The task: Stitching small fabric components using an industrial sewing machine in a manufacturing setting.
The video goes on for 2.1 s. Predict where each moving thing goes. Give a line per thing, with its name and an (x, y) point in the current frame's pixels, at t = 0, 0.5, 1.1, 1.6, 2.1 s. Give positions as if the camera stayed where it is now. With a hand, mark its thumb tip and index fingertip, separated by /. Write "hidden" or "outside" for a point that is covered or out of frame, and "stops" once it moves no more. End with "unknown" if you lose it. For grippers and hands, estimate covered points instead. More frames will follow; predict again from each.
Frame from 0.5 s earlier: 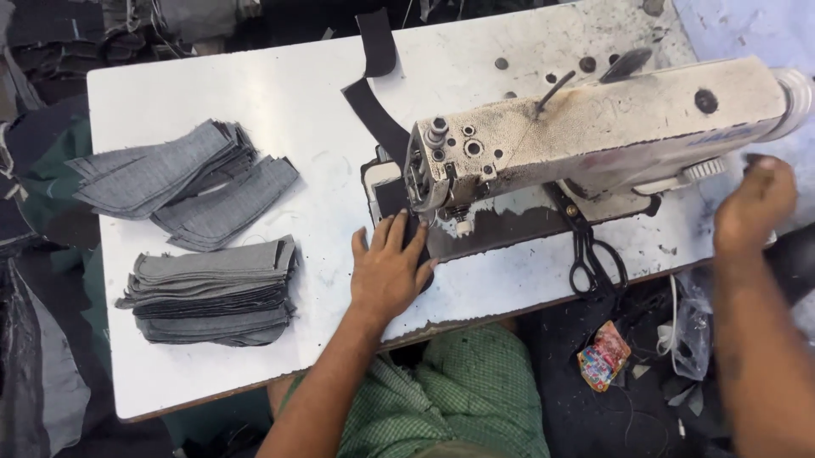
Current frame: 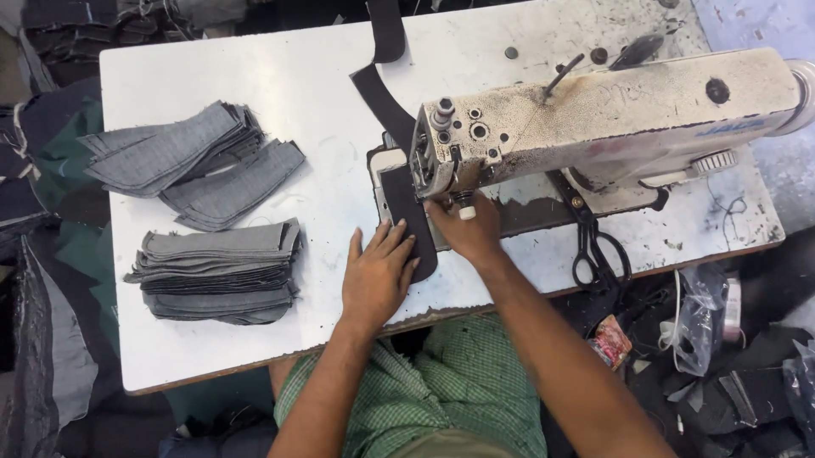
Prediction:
left hand: (413, 263)/(411, 239) (410, 262)/(413, 240) (407, 260)/(411, 238) (397, 281)/(403, 269) (408, 268)/(405, 255)
right hand: (429, 206)/(437, 202) (426, 198)/(437, 189) (424, 196)/(440, 179) (447, 245)/(431, 221) (432, 236)/(418, 226)

